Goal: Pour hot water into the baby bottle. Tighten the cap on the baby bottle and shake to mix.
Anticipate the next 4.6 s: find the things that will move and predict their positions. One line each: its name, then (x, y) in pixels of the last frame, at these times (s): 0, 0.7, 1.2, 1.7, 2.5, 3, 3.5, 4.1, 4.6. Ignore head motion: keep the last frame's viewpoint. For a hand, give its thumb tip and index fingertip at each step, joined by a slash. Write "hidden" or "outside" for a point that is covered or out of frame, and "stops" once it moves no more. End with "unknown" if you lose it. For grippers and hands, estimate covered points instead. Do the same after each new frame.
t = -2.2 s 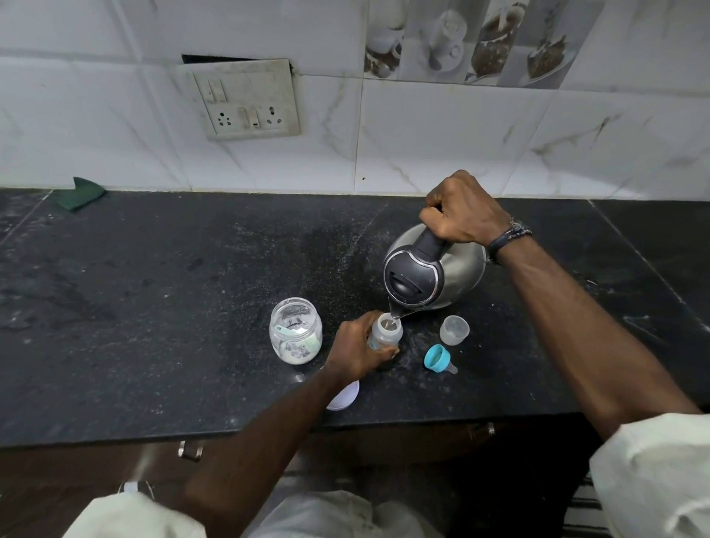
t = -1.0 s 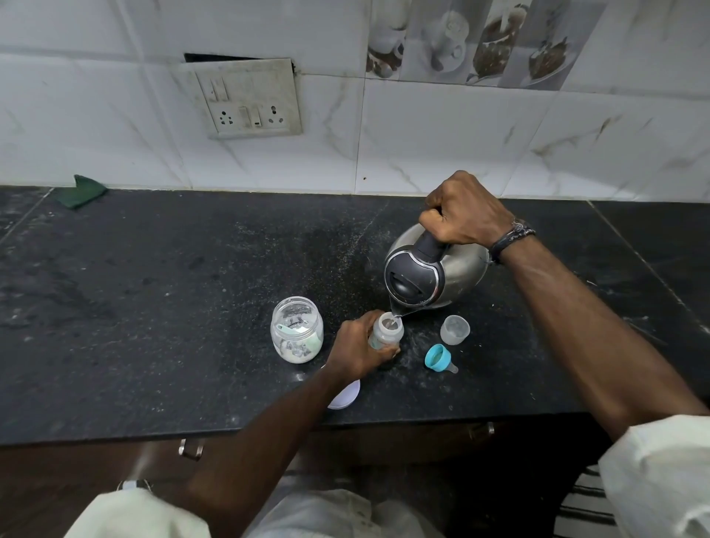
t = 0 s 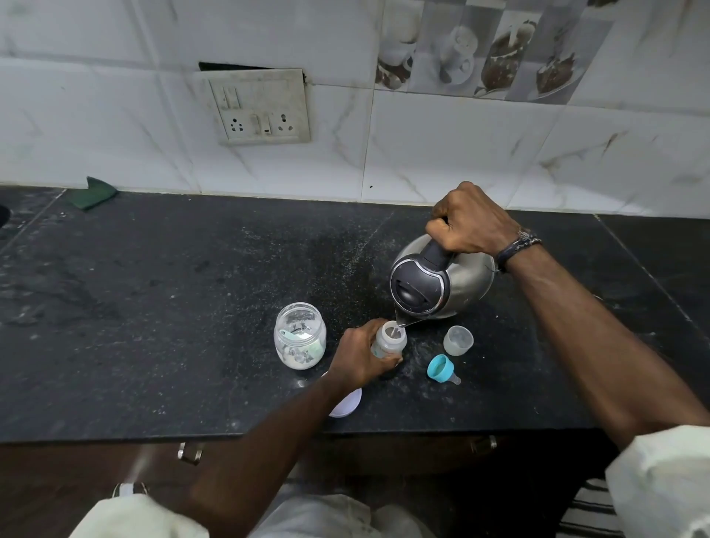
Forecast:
steel electric kettle: (443, 277) (426, 257) (371, 227) (353, 223) stops
teal bottle ring with nipple: (442, 369) (442, 369) (442, 369) (442, 369) (442, 369) (442, 369) (436, 366) (405, 326) (392, 330)
right hand: (439, 223)/(459, 231) (454, 188)/(470, 202) (424, 178)/(430, 194) (411, 185)/(406, 197) (431, 221)/(419, 229) (418, 342)/(431, 332) (434, 377)/(437, 352) (403, 340)/(402, 310) (392, 343)/(389, 318)

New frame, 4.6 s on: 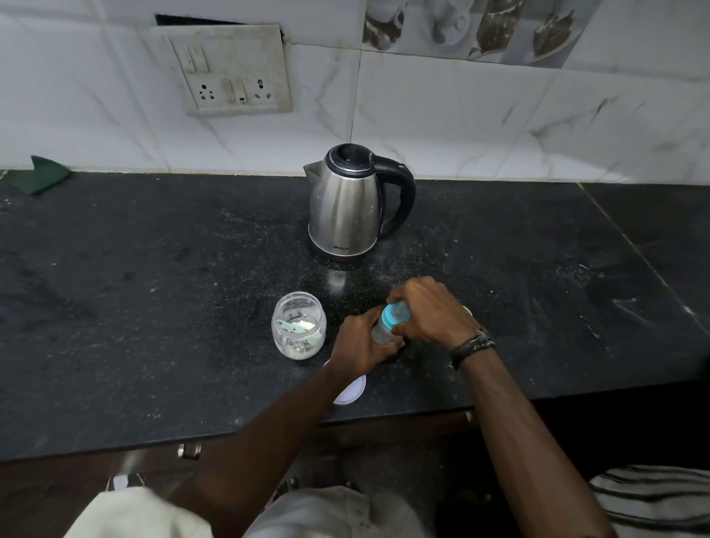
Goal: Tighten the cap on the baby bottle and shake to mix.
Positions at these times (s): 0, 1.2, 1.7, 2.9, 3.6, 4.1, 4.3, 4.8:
clear plastic bottle cap: (467, 312) (467, 312) (467, 312) (467, 312) (456, 313) (432, 291) (428, 284) (403, 302)
right hand: (397, 330)/(392, 303) (382, 304)/(408, 307) (373, 322)/(397, 298) (407, 293)/(413, 316) (447, 321)/(463, 309) (423, 302)/(447, 271) (422, 294)/(435, 268) (402, 319)/(401, 282)

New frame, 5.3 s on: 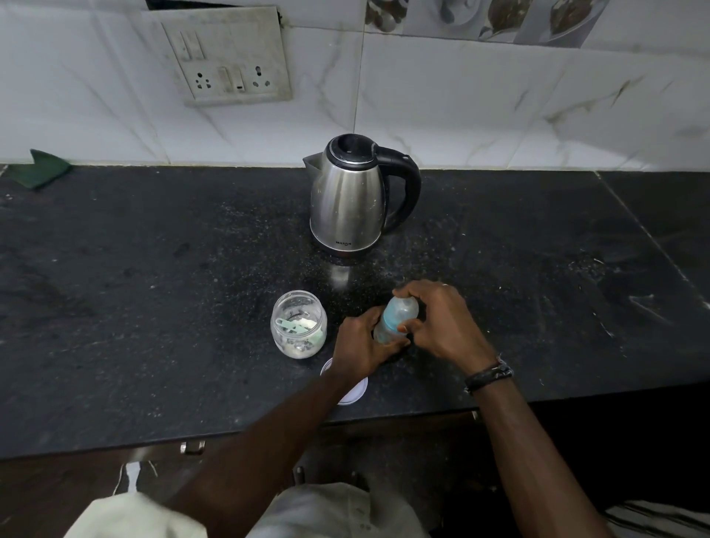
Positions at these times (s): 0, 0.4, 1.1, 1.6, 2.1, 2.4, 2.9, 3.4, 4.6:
clear baby bottle: (387, 332) (386, 332) (390, 334) (389, 324) (393, 305) (400, 300) (404, 292) (411, 283) (422, 289)
teal bottle ring with nipple: (396, 317) (394, 317) (397, 317) (404, 298) (406, 269) (409, 267) (415, 251) (416, 247) (431, 247)
clear plastic bottle cap: (403, 308) (401, 309) (401, 307) (411, 283) (413, 250) (414, 248) (421, 232) (420, 228) (434, 230)
left hand: (408, 338)/(391, 313) (409, 335)/(391, 313) (413, 339)/(362, 270) (236, 340)/(220, 322) (237, 346)/(224, 331) stops
right hand: (405, 330)/(397, 294) (396, 328)/(396, 289) (390, 350)/(401, 302) (387, 330)/(396, 304) (380, 292)/(401, 277) (381, 284)/(409, 279) (390, 278)/(409, 267) (391, 275)/(413, 262) (402, 265)/(436, 278)

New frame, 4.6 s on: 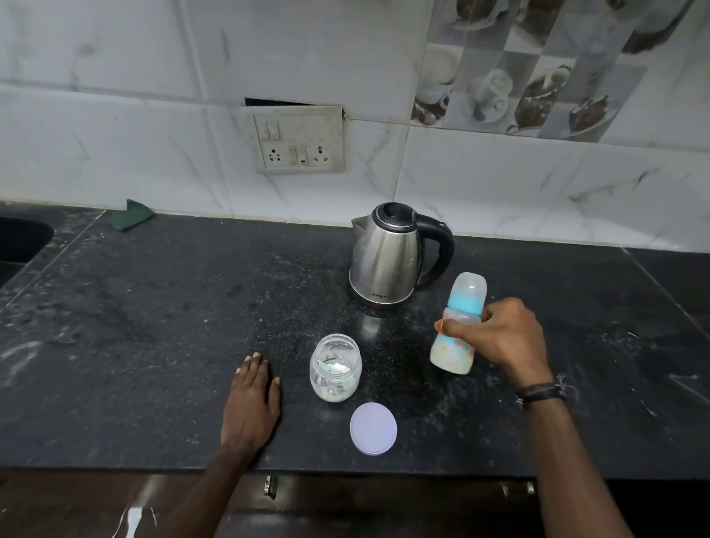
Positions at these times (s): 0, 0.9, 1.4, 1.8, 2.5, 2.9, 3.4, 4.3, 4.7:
clear baby bottle: (457, 341) (447, 331) (446, 332) (444, 337) (444, 331) (454, 334) (449, 331) (443, 336) (446, 322)
teal bottle ring with nipple: (466, 303) (458, 296) (456, 293) (451, 300) (460, 298) (462, 297) (460, 294) (450, 300) (459, 292)
clear plastic bottle cap: (469, 287) (464, 279) (462, 278) (454, 283) (468, 283) (466, 281) (466, 276) (454, 281) (467, 276)
right hand: (439, 317)/(470, 332) (435, 321)/(452, 318) (435, 318)/(447, 316) (428, 316)/(445, 313) (430, 320)/(452, 328) (435, 317)/(454, 319) (439, 323)/(449, 311) (428, 324)/(446, 317) (429, 315)/(446, 306)

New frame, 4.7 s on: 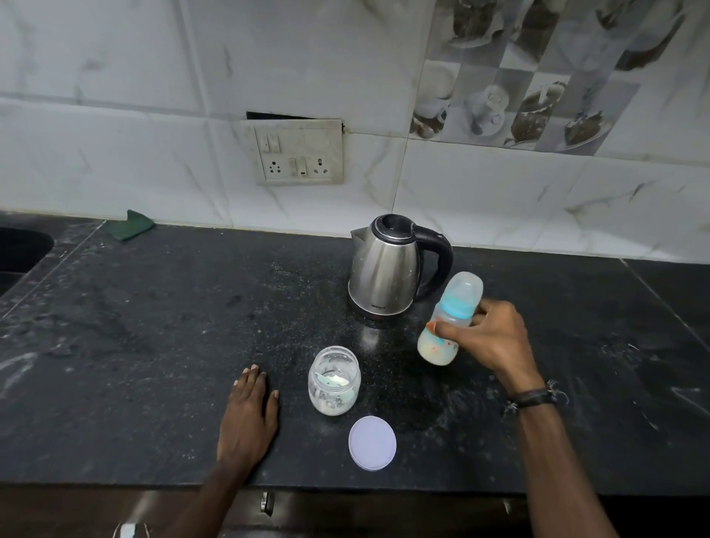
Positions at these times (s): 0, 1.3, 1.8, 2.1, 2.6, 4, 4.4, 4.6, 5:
clear baby bottle: (445, 335) (445, 326) (441, 321) (453, 340) (432, 337) (444, 357) (441, 363) (440, 363) (450, 358)
teal bottle ring with nipple: (457, 305) (460, 297) (455, 292) (455, 306) (447, 306) (454, 319) (443, 327) (444, 326) (455, 323)
clear plastic bottle cap: (465, 288) (467, 280) (462, 275) (455, 287) (455, 289) (459, 302) (443, 308) (446, 308) (459, 305)
right hand: (427, 328)/(445, 318) (431, 318)/(452, 307) (430, 314)/(447, 301) (434, 324)/(455, 314) (421, 324)/(441, 318) (438, 353)/(444, 335) (425, 353)/(436, 335) (422, 353)/(438, 341) (431, 350)/(448, 337)

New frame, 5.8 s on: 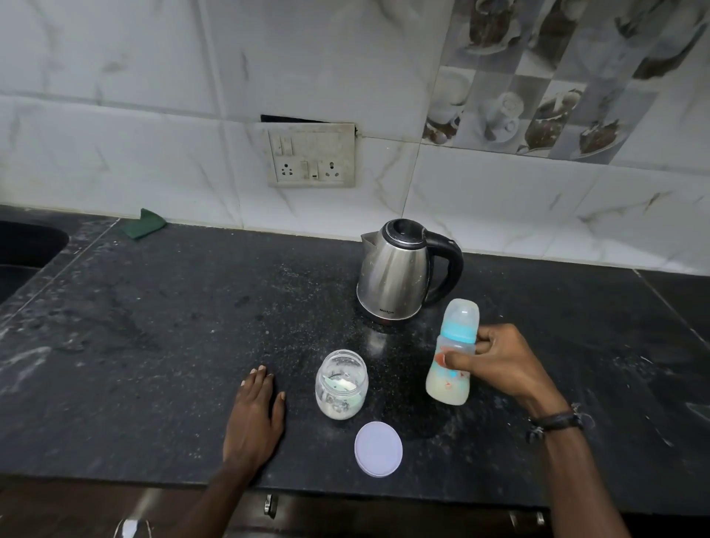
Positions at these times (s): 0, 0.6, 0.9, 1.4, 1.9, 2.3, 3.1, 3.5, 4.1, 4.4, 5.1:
right hand: (441, 363)/(448, 348) (437, 358)/(447, 348) (443, 353)/(461, 350) (441, 367)/(458, 359) (441, 367)/(456, 357) (438, 369)/(455, 355) (437, 363)/(456, 353) (437, 363)/(449, 348) (436, 372)/(444, 355) (432, 367)/(446, 355) (439, 360)/(452, 345)

